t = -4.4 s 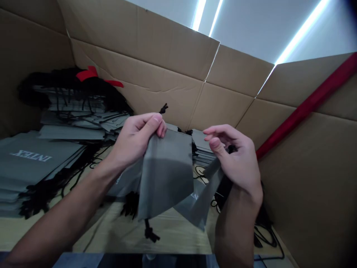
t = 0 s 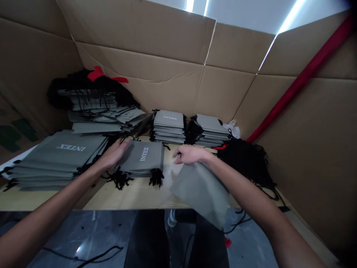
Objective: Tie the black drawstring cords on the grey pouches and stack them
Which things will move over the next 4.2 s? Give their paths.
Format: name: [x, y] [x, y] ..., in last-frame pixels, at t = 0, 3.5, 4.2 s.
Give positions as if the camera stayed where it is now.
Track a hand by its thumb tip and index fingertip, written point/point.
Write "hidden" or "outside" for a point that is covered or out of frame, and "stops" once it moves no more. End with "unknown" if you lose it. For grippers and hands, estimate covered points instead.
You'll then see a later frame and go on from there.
grey drawstring pouch: [202, 192] [206, 183] [206, 182]
stack of grey INTEX pouches: [67, 153] [55, 156] hidden
left hand: [132, 139]/[129, 139] [98, 136]/[92, 135] unknown
right hand: [174, 163]/[176, 161] [187, 164]/[189, 164] [188, 164]/[189, 163]

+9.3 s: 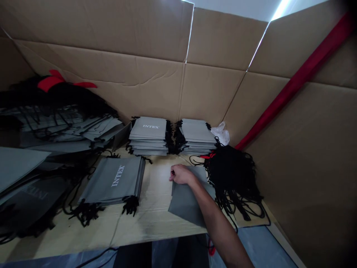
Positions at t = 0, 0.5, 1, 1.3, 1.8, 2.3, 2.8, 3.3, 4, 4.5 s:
grey drawstring pouch: [186, 201] [186, 201] [220, 188] [236, 200] [225, 209] [230, 212] [233, 196] [235, 191] [270, 160] [267, 152]
stack of grey INTEX pouches: hidden hidden [165, 165] [180, 172] [178, 181] [179, 185] stops
bundle of black cords with red tie: [234, 177] [234, 177] [234, 177] [234, 177] [234, 177] [234, 177] [224, 161] [225, 159] [286, 121] [291, 107]
right hand: [169, 180]/[171, 177] [168, 180]/[170, 176] [212, 153]/[211, 155] [230, 162]/[228, 164] [216, 175]/[213, 177] [224, 174]/[236, 163] [226, 166]/[233, 157] [231, 159]/[238, 156] [294, 124]/[315, 115] [300, 111]/[322, 97]

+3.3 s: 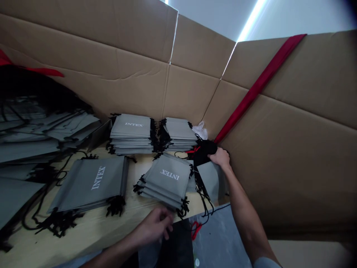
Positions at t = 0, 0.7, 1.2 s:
grey drawstring pouch: [212, 180] [236, 152] [235, 145]
bundle of black cords with red tie: [205, 152] [244, 122] [247, 112]
left hand: [179, 216]/[171, 221] [192, 197]/[184, 208] [192, 194]/[187, 201]
right hand: [209, 153]/[214, 150] [251, 125]/[262, 118] [254, 115]/[266, 106]

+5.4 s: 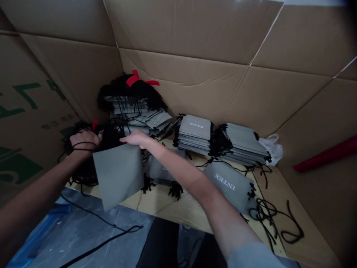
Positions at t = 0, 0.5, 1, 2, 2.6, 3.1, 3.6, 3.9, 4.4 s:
grey drawstring pouch: [119, 175] [163, 182] [169, 189] [255, 214] [247, 234] [247, 212] [261, 187] [259, 184] hidden
bundle of black cords with red tie: [92, 149] [95, 151] [98, 154] [141, 142] stops
grey INTEX drawstring pouch: hidden hidden hidden hidden hidden [221, 175] [241, 148] [243, 146] [216, 131]
right hand: [116, 143]/[125, 141] [148, 144]/[155, 147] [155, 149]/[159, 151] [223, 167]/[224, 168] [223, 190]/[221, 190] [226, 175]/[229, 171] [254, 147]/[263, 151] [256, 144]/[264, 147] [225, 179]/[222, 153]

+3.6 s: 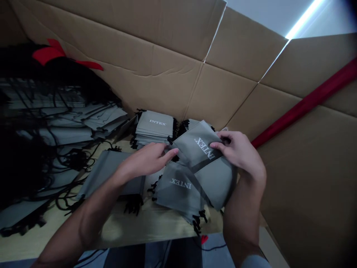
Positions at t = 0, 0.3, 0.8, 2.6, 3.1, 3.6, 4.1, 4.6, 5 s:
grey drawstring pouch: [216, 182] [215, 180] hidden hidden hidden [213, 186] [198, 196] [191, 193] [191, 193]
grey INTEX drawstring pouch: [198, 147] [200, 144] [172, 131] [169, 174] [170, 176] [176, 182] [169, 183] [155, 193] [167, 191]
grey INTEX drawstring pouch: hidden hidden [170, 156] [179, 144] [179, 144] [180, 140] [180, 139] [167, 139] [171, 139]
left hand: [182, 151]/[167, 160] [184, 144]/[175, 148] [165, 121]/[156, 125] [163, 142]/[168, 141] [168, 143]/[171, 141] [177, 147]/[182, 148] [180, 153]/[183, 149] [184, 156]/[176, 160] [173, 154]/[169, 166]
right hand: [209, 144]/[217, 147] [211, 141]/[217, 143] [186, 182]/[180, 156] unknown

